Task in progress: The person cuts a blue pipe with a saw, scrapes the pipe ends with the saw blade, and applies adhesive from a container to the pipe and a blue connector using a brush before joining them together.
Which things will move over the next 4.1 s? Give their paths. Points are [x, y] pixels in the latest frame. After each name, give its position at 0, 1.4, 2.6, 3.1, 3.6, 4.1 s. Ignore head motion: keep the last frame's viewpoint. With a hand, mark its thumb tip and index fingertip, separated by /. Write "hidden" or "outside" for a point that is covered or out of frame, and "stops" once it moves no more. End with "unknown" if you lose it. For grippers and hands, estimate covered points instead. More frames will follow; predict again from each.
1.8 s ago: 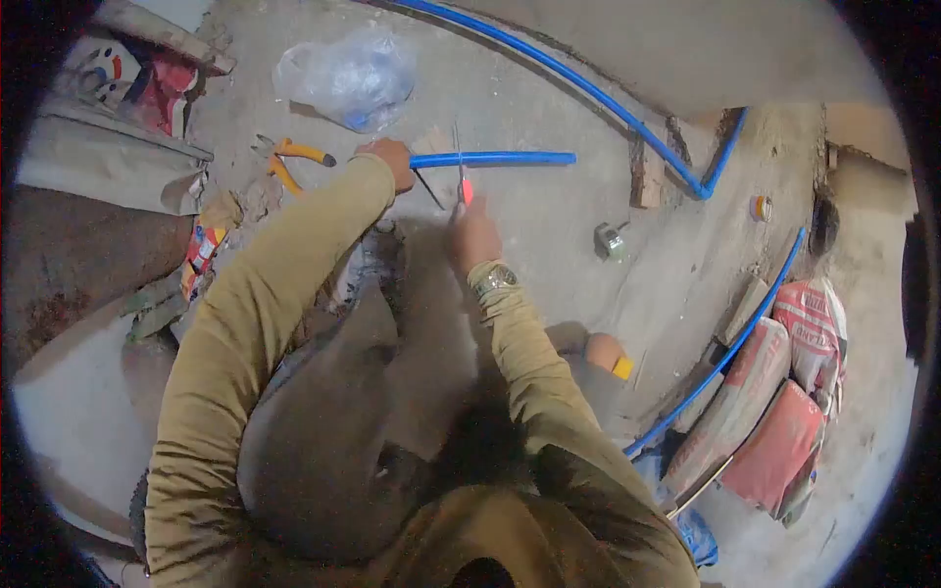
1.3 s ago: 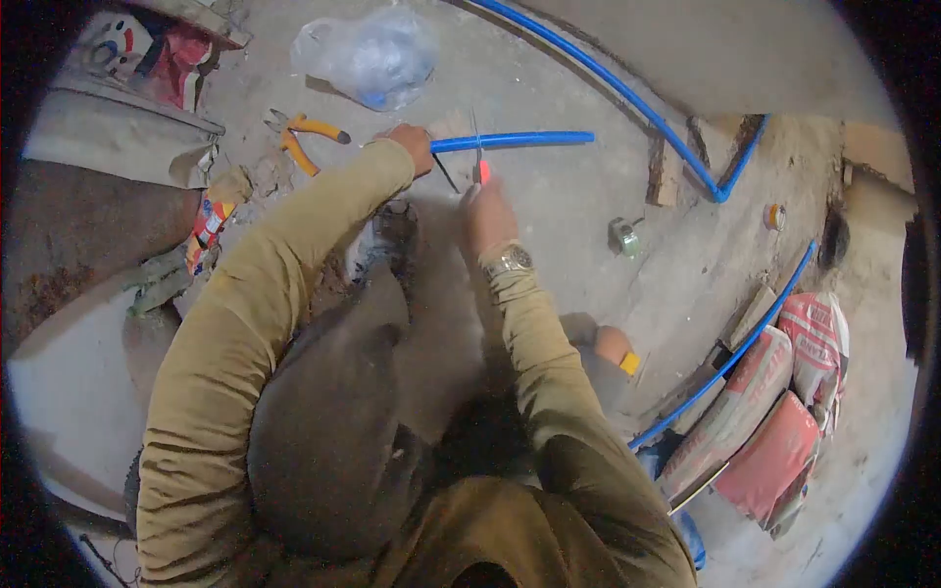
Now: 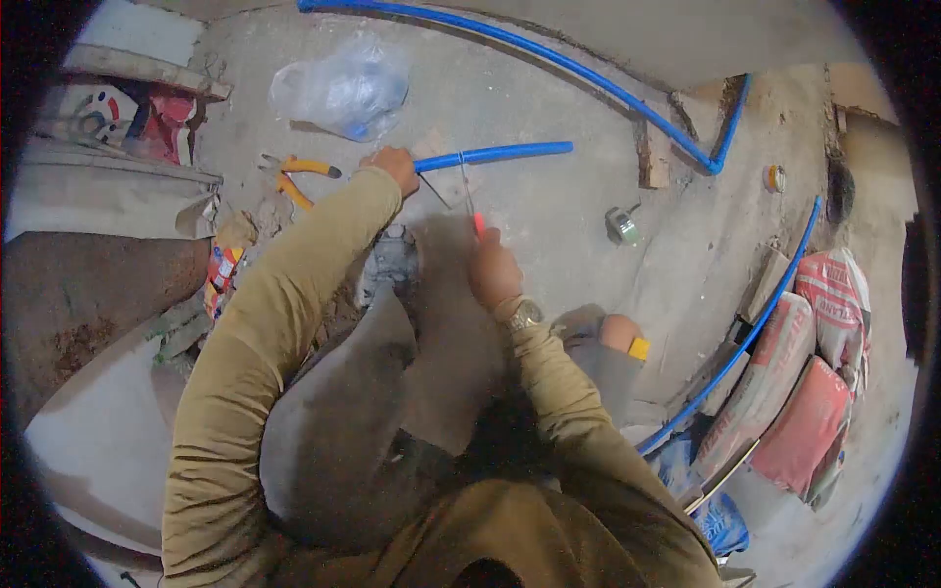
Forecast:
short blue pipe: [429, 163] [428, 170] [409, 194] [412, 193] [357, 181] [418, 181]
small saw with red handle: [476, 213] [478, 199] [461, 212] [456, 219] [460, 200] [481, 198]
left hand: [405, 171]/[399, 163] [408, 184]/[398, 175] [398, 207]/[387, 202] [401, 207]/[391, 194] [345, 218]/[363, 188] [392, 149]/[390, 145]
right hand: [477, 236]/[486, 228] [479, 233]/[491, 229] [463, 241]/[470, 227] [462, 246]/[468, 234] [481, 235]/[486, 215] [474, 227]/[486, 211]

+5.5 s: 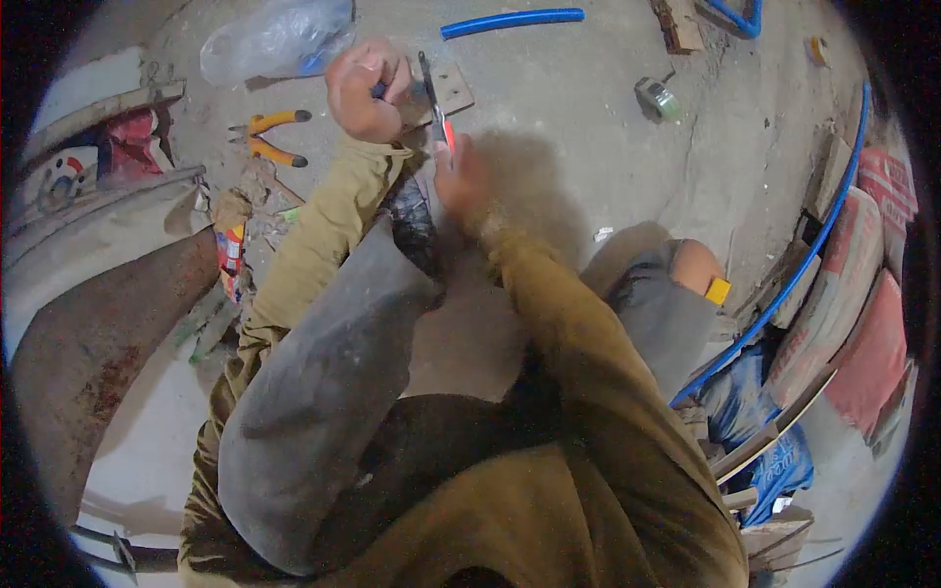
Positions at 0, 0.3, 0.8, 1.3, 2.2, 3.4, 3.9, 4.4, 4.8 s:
left hand: [372, 66]/[381, 83] [363, 66]/[376, 81] [357, 57]/[364, 74] [350, 55]/[359, 67] [356, 55]/[360, 69] [350, 40]/[355, 56] [371, 32]/[377, 42] [361, 40]/[366, 51] [368, 37]/[371, 57]
right hand: [436, 147]/[453, 139] [438, 146]/[448, 140] [433, 137]/[443, 132] [432, 146]/[444, 142] [427, 138]/[441, 136] [426, 131]/[438, 130] stops

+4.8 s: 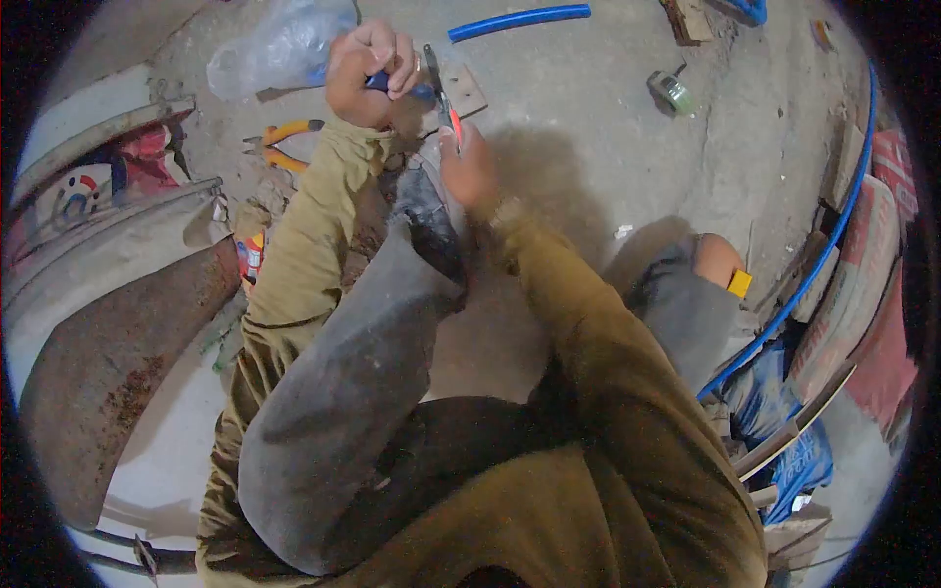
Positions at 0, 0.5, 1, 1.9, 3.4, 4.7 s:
short blue pipe: [400, 87] [393, 81] [399, 77] [391, 76] [404, 76] [385, 72]
left hand: [374, 47]/[378, 66] [352, 35]/[367, 53] [346, 40]/[353, 55] [337, 44]/[353, 54] [372, 46]/[375, 57] [343, 40]/[352, 53]

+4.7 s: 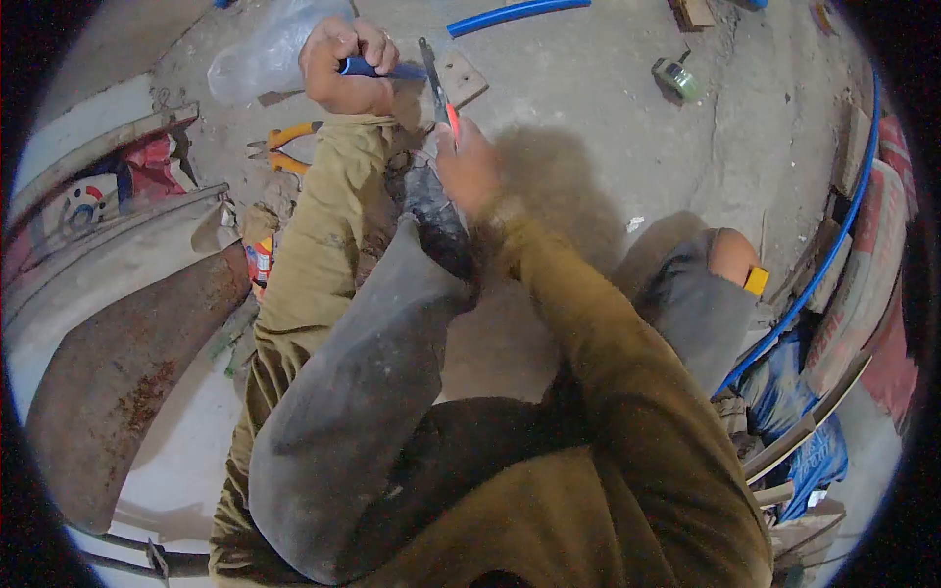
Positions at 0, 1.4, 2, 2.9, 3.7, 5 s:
short blue pipe: [382, 69] [383, 80] [377, 75] [357, 98] [256, 129] [319, 119]
small saw with red handle: [443, 100] [445, 93] [445, 92] [446, 29] [391, 126] [422, 118]
left hand: [338, 39]/[348, 51] [336, 30]/[352, 53] [347, 35]/[349, 56] [287, 93]/[313, 97] [242, 108]/[248, 114] [292, 86]/[312, 113]
right hand: [442, 129]/[454, 131] [449, 120]/[460, 123] [444, 122]/[462, 116] [433, 96]/[447, 85] [438, 152]/[422, 113] [403, 129]/[404, 105]

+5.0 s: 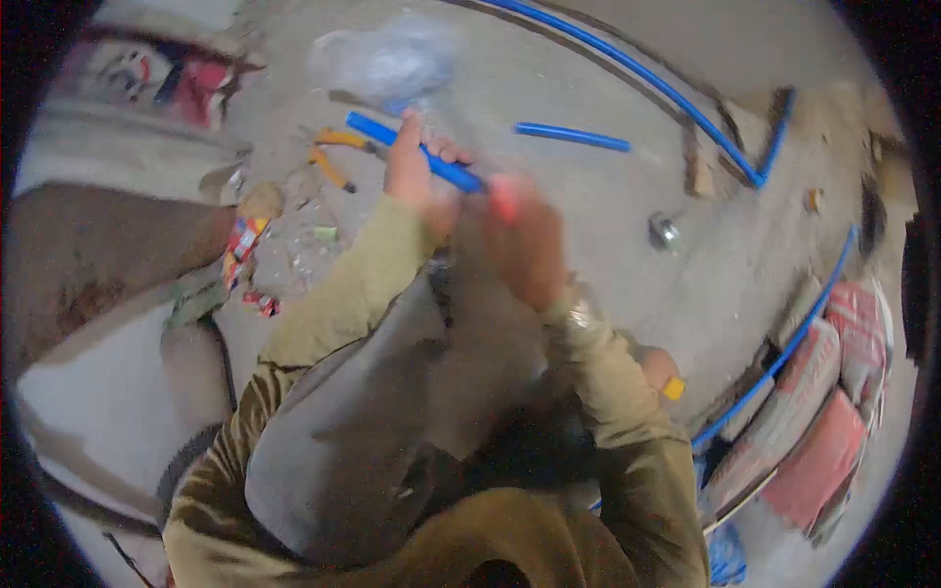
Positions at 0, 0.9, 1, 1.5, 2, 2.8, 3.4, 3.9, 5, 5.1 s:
short blue pipe: [416, 151] [442, 182] [437, 179] [442, 167] [444, 158] [475, 148] [484, 150] [482, 157] [490, 152] [490, 151]
small saw with red handle: [501, 198] [502, 240] [507, 232] [547, 190] [492, 183] [487, 184] [488, 186] [488, 189] [495, 178] [493, 177]
left hand: [410, 112]/[416, 145] [459, 154]/[453, 172] [430, 139]/[434, 158] [435, 188]/[450, 160] [434, 154]/[443, 141] [465, 111]/[471, 118] [474, 113]/[471, 120] [466, 119]/[464, 130] [479, 113]/[475, 118] [473, 115]/[469, 122]
right hand: [485, 199]/[492, 182] [483, 244]/[482, 213] [487, 234]/[488, 211] [530, 218]/[540, 204] [500, 220]/[505, 183] [481, 218]/[495, 186] [481, 217]/[494, 187] [479, 218]/[493, 189] [485, 212]/[501, 179] [484, 211]/[500, 178]

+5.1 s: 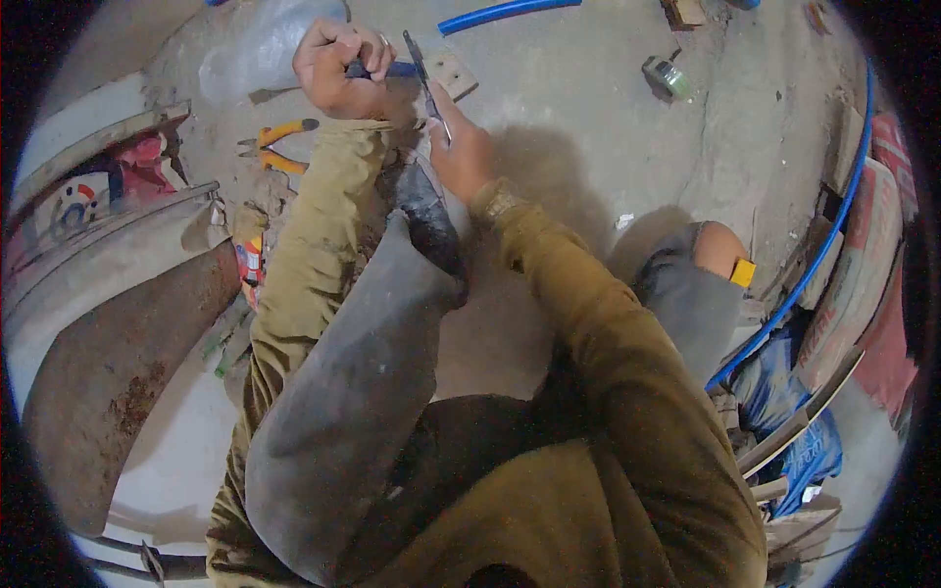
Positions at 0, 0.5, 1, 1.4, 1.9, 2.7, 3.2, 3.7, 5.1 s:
left hand: [339, 46]/[341, 54] [329, 36]/[332, 49] [338, 25]/[346, 39] [339, 20]/[345, 40] [334, 31]/[342, 48] [328, 31]/[339, 47] [349, 34]/[353, 48] [328, 28]/[337, 43] [335, 22]/[350, 38]

